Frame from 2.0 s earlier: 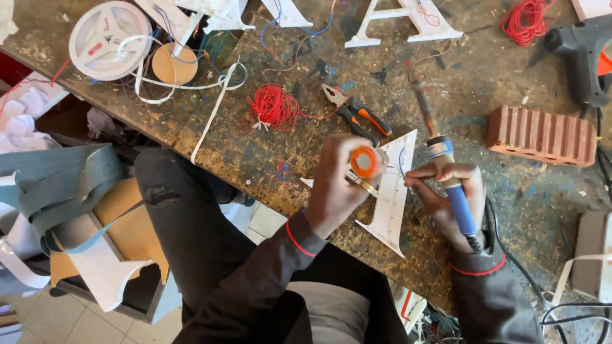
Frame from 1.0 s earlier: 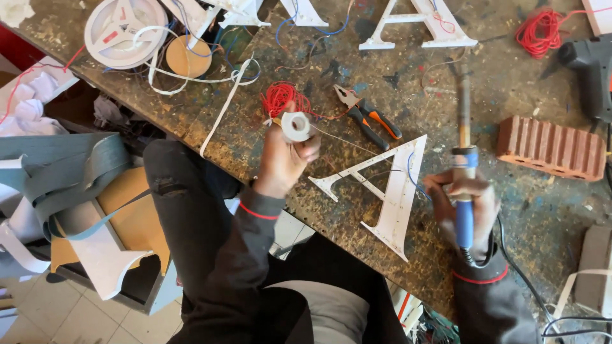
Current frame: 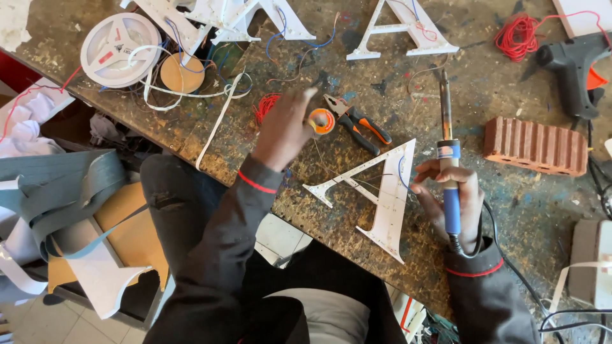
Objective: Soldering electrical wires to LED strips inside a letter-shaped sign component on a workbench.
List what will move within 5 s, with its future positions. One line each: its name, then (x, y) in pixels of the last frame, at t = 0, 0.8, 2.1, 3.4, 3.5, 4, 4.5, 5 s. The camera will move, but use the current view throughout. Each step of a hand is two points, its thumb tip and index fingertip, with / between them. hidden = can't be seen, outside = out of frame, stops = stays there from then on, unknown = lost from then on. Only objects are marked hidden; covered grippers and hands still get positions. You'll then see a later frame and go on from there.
blue-handled soldering iron: (448, 158) (492, 159) (528, 151) (485, 160) (484, 160) (481, 160) (441, 175) (418, 197)
short brown wire: (299, 71) hidden hidden (344, 207) (339, 213) (317, 247) (346, 281) (370, 285)
short blue wire: (323, 43) (332, 46) (444, 185) (395, 183) stops
left hand: (322, 119)/(313, 92) (307, 48)/(311, 50) (355, 167)/(382, 157) (360, 209)/(353, 162) (346, 206)/(342, 159) (330, 217)/(332, 217) (385, 239)/(395, 272) (404, 239)/(374, 248)
right hand: (412, 183)/(437, 178) (467, 188)/(477, 178) (557, 167)/(538, 154) (525, 166)/(494, 160) (526, 165)/(493, 159) (522, 165)/(489, 160) (427, 205)/(449, 191) (409, 234)/(438, 214)

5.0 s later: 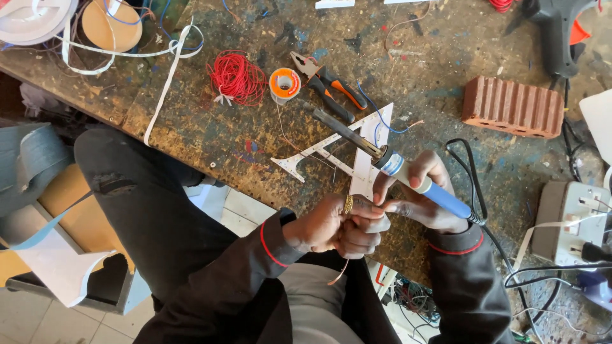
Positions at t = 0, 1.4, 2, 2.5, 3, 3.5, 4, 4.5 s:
blue-handled soldering iron: (396, 167) (377, 158) (444, 162) (435, 163) (435, 163) (437, 162) (434, 163) (487, 137)
short brown wire: (345, 266) (355, 194) (325, 183) (330, 186) (330, 186) (330, 186) (331, 186) (315, 154)
left hand: (381, 213)/(350, 224) (344, 204)/(346, 200) (314, 192)/(315, 185) (314, 192)/(315, 191) (317, 192)/(317, 188) (318, 192)/(317, 186) (319, 190)/(317, 188) (310, 155)/(300, 152)
right hand: (386, 207)/(417, 185) (366, 188)/(381, 181) (474, 143)/(456, 157) (460, 143)/(450, 161) (459, 142)/(447, 160) (464, 142)/(455, 162) (459, 144)/(447, 158) (520, 131)/(486, 138)

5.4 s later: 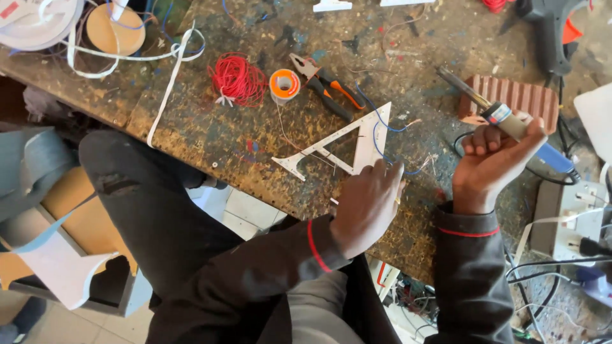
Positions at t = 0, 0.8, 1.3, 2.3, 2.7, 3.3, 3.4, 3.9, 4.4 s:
blue-handled soldering iron: (505, 120) (448, 108) (440, 110) (437, 133) (445, 153) (436, 158) (435, 157) (431, 158) (436, 156)
short blue wire: (394, 167) (381, 177) (385, 180) (324, 178) (313, 182) (325, 180) stops
left hand: (398, 181)/(399, 164) (372, 192)/(392, 181) (368, 201)/(393, 185) (323, 197)/(330, 186) (317, 193)/(309, 210) (331, 192)/(321, 209) stops
right hand: (538, 123)/(501, 143) (425, 132)/(446, 124) (407, 147)/(442, 132) (474, 138)/(452, 138) (477, 136)/(458, 151) (465, 138)/(446, 153) (463, 138)/(445, 152) (459, 138)/(440, 153) (463, 138)/(449, 150)

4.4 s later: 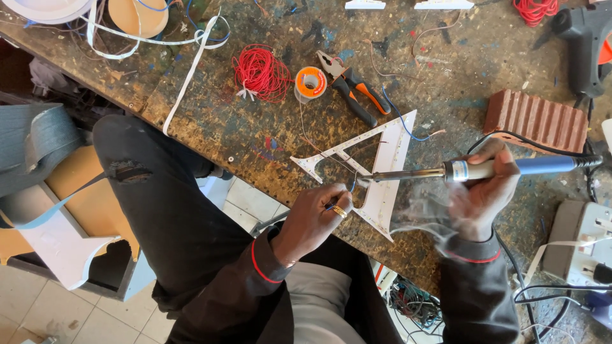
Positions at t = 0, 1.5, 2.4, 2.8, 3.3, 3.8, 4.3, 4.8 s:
blue-handled soldering iron: (465, 170) (490, 156) (488, 141) (486, 151) (478, 160) (486, 160) stops
orange solder spool: (310, 84) (313, 82) (269, 26) stops
short blue wire: (353, 185) hidden (320, 164) (322, 167) (340, 155) (340, 142) (340, 131) (330, 112)
left hand: (351, 197)/(339, 211) (299, 98)/(303, 63) (323, 168)/(312, 149) (330, 174)/(309, 167) (321, 176)/(340, 161) (355, 126)/(380, 115) (318, 104)/(317, 107) (316, 107)/(323, 104)
right hand: (496, 155)/(479, 166) (526, 148)/(499, 158) (516, 135)/(491, 136) (518, 134)/(491, 146) (496, 134)/(492, 146) (504, 135)/(494, 157) stops

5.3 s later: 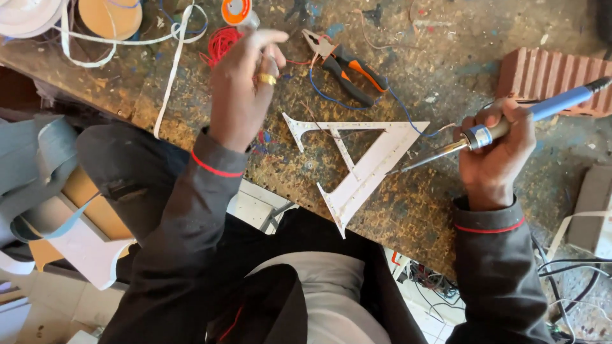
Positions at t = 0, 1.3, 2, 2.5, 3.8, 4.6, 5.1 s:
blue-handled soldering iron: (486, 134) (490, 132) (490, 132) (489, 134) (496, 127) (492, 132) (488, 148)
left hand: (267, 55)/(281, 35) (329, 139)/(332, 139) (325, 143)/(334, 140) (334, 152)/(333, 153) (326, 165)/(325, 162) (351, 165)/(353, 169) (364, 165)/(358, 172)
right hand: (506, 104)/(496, 126) (511, 102)/(505, 126) (510, 103)/(502, 126) (515, 108)/(498, 128) (528, 103)/(502, 120) (522, 106)/(503, 127) (521, 124)/(502, 145)

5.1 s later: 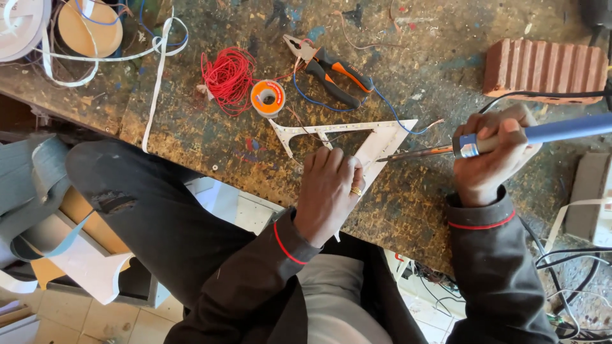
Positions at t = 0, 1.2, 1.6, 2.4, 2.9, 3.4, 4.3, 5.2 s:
left hand: (354, 168)/(348, 175) (357, 166)/(352, 171) (352, 163)/(353, 169) (351, 167)/(351, 170) (350, 164)/(351, 168) (352, 163)/(352, 167) (354, 163)/(354, 162) (354, 167)/(356, 167)
right hand: (507, 119)/(491, 141) (498, 117)/(487, 137) (497, 126)/(485, 145) (498, 130)/(485, 148) (500, 130)/(486, 148) (499, 131)/(486, 149) (504, 132)/(486, 150) (501, 129)/(486, 147)

